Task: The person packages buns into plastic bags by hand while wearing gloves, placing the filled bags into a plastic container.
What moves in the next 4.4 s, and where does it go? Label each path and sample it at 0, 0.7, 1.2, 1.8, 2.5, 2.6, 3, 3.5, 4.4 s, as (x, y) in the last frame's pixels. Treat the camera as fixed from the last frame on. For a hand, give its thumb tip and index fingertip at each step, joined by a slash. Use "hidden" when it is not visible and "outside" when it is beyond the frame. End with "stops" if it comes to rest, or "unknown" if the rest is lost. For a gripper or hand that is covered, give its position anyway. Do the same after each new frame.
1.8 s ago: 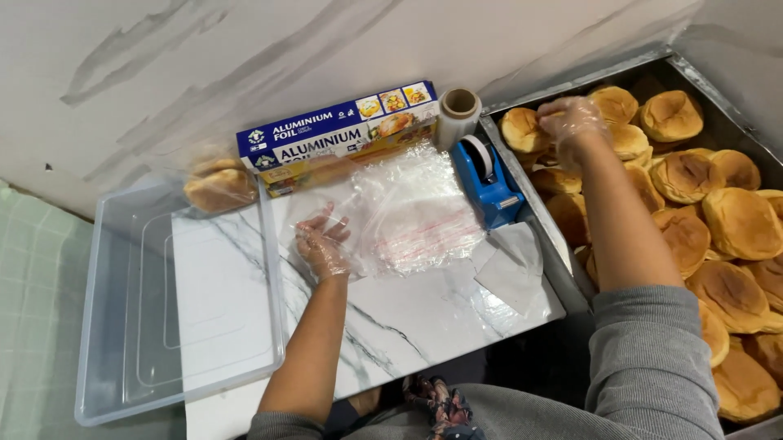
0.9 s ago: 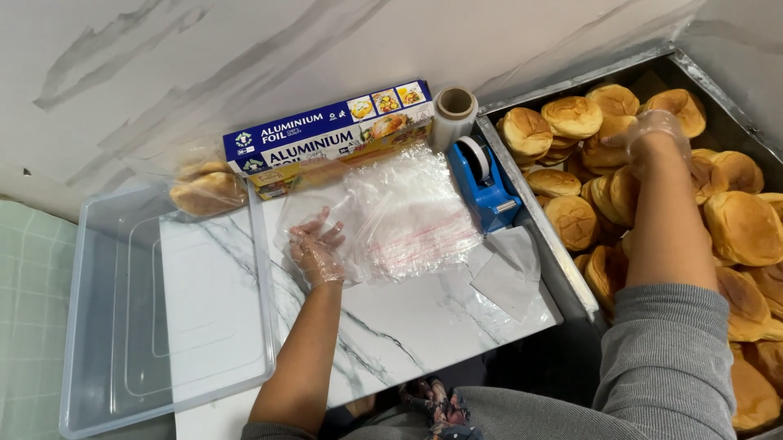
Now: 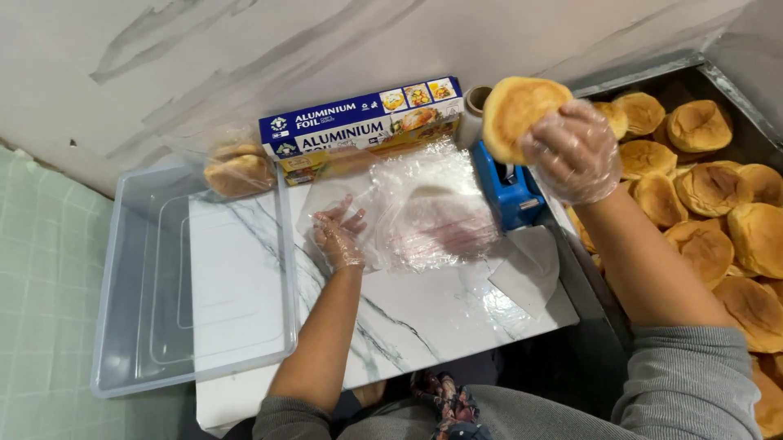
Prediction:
round golden bun: (526, 119) (459, 107) (398, 192) (373, 189) (365, 180) (366, 174) (362, 176) (387, 156) (377, 208)
clear plastic bag: (367, 214) (366, 212) (365, 210) (351, 188) (363, 181) (365, 181) (361, 179) (388, 174) (380, 215)
left hand: (314, 215)/(340, 212) (303, 220)/(323, 214) (299, 224)/(318, 211) (353, 212)/(342, 195) (374, 219)/(363, 222) (378, 221)/(373, 229) (370, 211)/(364, 220) (321, 213)/(298, 191) (358, 202)/(364, 214)
right hand: (524, 137)/(528, 138) (463, 109)/(484, 97) (406, 188)/(398, 169) (374, 193)/(376, 169) (373, 190)/(375, 169) (377, 189)/(380, 167) (373, 193)/(378, 176) (399, 176)/(400, 162) (400, 205)/(394, 176)

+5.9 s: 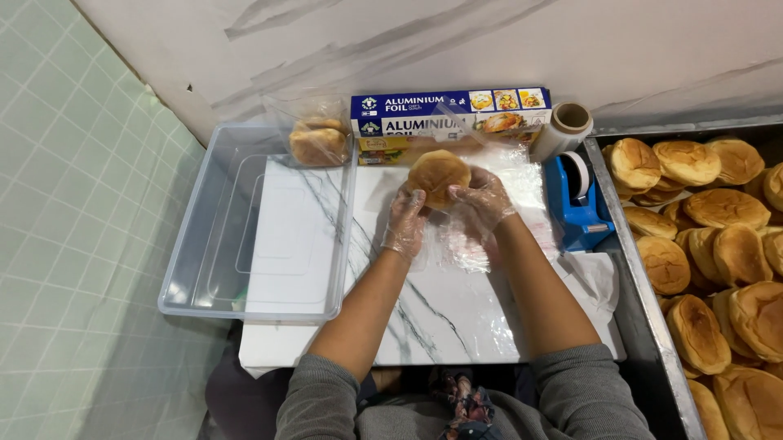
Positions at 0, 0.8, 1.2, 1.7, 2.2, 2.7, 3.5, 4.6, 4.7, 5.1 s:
round golden bun: (438, 178) (463, 195) (456, 196) (458, 196) (455, 195) (328, 155) stops
clear plastic bag: (440, 174) (462, 187) (457, 189) (458, 187) (456, 183) (331, 138) (322, 143) stops
left hand: (426, 187)/(418, 174) (435, 193)/(425, 177) (425, 186)/(428, 183) (451, 205)/(433, 173) (448, 201)/(430, 168) (315, 161)/(302, 141) (307, 152)/(295, 143) (267, 130)/(292, 142) (267, 130)/(294, 137) (262, 128)/(284, 137)
right hand: (446, 191)/(452, 172) (473, 200)/(473, 169) (470, 202)/(468, 175) (472, 199)/(468, 175) (490, 179)/(491, 171) (498, 169)/(496, 167) (490, 172)/(485, 169) stops

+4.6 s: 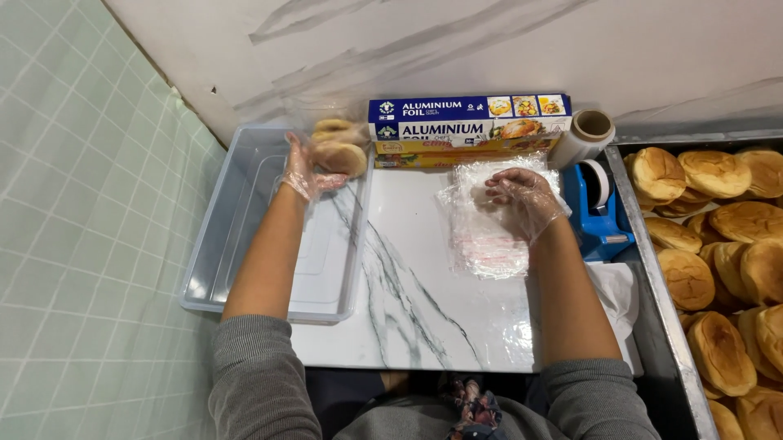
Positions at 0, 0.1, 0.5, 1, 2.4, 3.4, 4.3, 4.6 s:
clear plastic bag: hidden hidden hidden (493, 212) (497, 193) (487, 197) (490, 201) (491, 204)
left hand: (284, 132)/(308, 143) (283, 131)/(309, 138) (279, 129)/(300, 138) (264, 138)/(279, 146) (446, 194)/(436, 176) (437, 186)/(435, 169) (454, 193)/(440, 176) (452, 195)/(446, 193)
right hand: (501, 180)/(496, 175) (501, 181)/(497, 175) (503, 179)/(499, 174) (502, 179)/(498, 173) (505, 192)/(501, 188) (502, 199)/(500, 172) (506, 180)/(512, 171) (494, 199)/(498, 182)

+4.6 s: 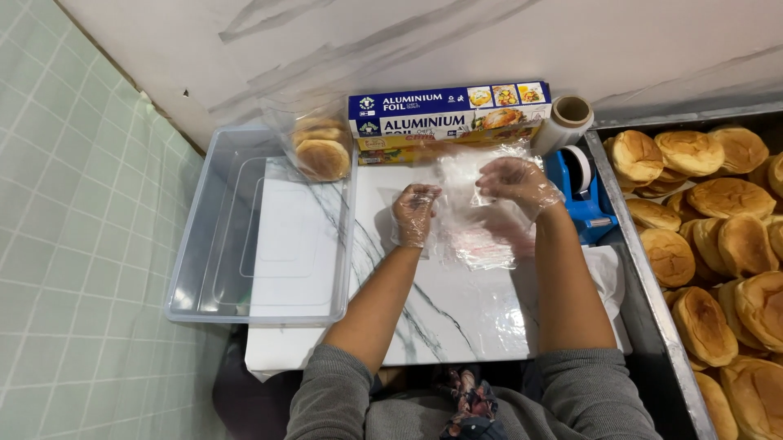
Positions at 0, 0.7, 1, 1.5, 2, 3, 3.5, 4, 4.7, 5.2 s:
clear plastic bag: (477, 196) (474, 192) (466, 189) (480, 190) (495, 181) (473, 207) (457, 201) stops
round golden bun: (652, 215) (652, 215) (652, 215) (652, 215) (652, 215) (652, 215) (652, 215) (652, 215) (661, 205) (738, 185)
left hand: (437, 189)/(432, 187) (418, 184)/(430, 192) (433, 189)/(441, 197) (428, 186)/(435, 177) (437, 185)/(444, 193) (424, 186)/(435, 196) (414, 187)/(418, 170) (416, 186)/(420, 170) (415, 186)/(422, 167) (408, 185)/(417, 169)
right hand: (479, 191)/(482, 174) (503, 146)/(520, 158) (477, 179)/(483, 158) (477, 192)/(460, 171) (517, 159)/(483, 139) (464, 201)/(436, 170) (644, 137)/(643, 138) (655, 204)/(704, 195) (639, 214)/(691, 205) (752, 195)/(763, 180)

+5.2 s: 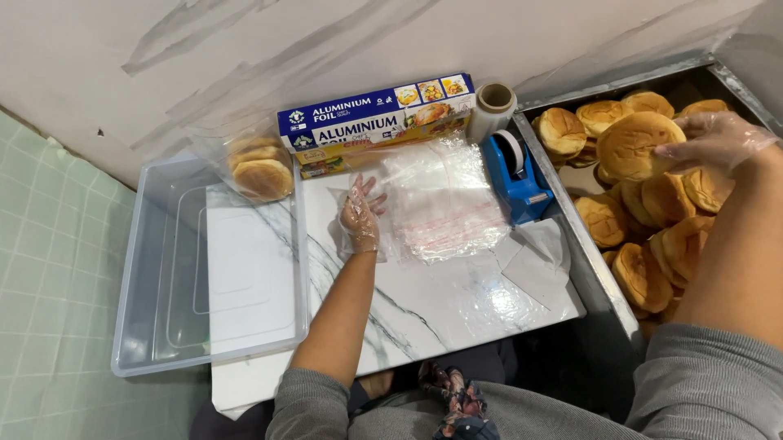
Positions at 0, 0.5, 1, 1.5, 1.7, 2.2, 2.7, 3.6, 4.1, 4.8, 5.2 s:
clear plastic bag: (404, 198) (400, 200) (397, 200) (397, 197) (397, 198) (399, 198) (406, 183) (398, 171) (397, 174) (405, 183) (408, 180)
round golden bun: (640, 145) (682, 111) (676, 93) (645, 89) stops
round golden bun: (646, 153) (646, 153) (646, 153) (646, 153) (646, 153) (663, 144) (612, 40) (470, 125) (463, 133) (464, 129) (471, 155)
left hand: (352, 192)/(359, 174) (346, 191)/(355, 176) (347, 193)/(354, 177) (354, 193)/(358, 170) (355, 192)/(358, 170) (358, 192)/(359, 171) (356, 182)/(359, 163) (341, 180)/(345, 163) (340, 181)/(345, 165) (352, 179)/(354, 163) (346, 180)/(346, 163)
right hand: (653, 152)/(661, 138) (688, 112)/(712, 101) (650, 146)/(679, 119) (686, 135)/(691, 118) (646, 146)/(682, 150) (670, 147)/(713, 119) (627, 48)/(637, 37) (470, 137)/(478, 145) (475, 149)/(484, 154) (473, 129)/(492, 105) (479, 142)/(476, 126)

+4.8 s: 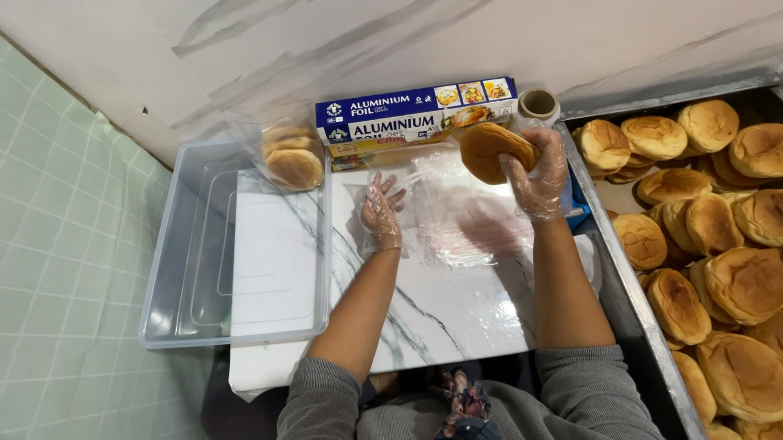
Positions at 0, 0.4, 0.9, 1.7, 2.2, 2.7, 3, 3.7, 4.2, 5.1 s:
clear plastic bag: (426, 196) (430, 193) (437, 183) (449, 178) (451, 177) (445, 179) (444, 178) (438, 179) (434, 174) (441, 171)
round golden bun: (497, 152) (501, 177) (485, 166) (479, 180) (467, 176) (453, 176) (450, 179) (433, 179) (425, 181) (442, 178)
left hand: (372, 187)/(375, 170) (365, 188)/(367, 170) (368, 198)/(370, 172) (398, 193)/(400, 180) (395, 186)/(378, 164) (407, 185)/(410, 181) (425, 198)/(408, 171) (425, 196)/(411, 170) (416, 188)/(413, 174) (410, 186)/(404, 170)
right hand: (505, 151)/(529, 127) (510, 163)/(508, 145) (495, 156)/(494, 154) (489, 166)/(485, 149) (482, 174)/(479, 151) (469, 175)/(473, 153) (470, 175)/(473, 154) (460, 184)/(463, 165) (467, 179)/(472, 154) (452, 175)/(457, 166)

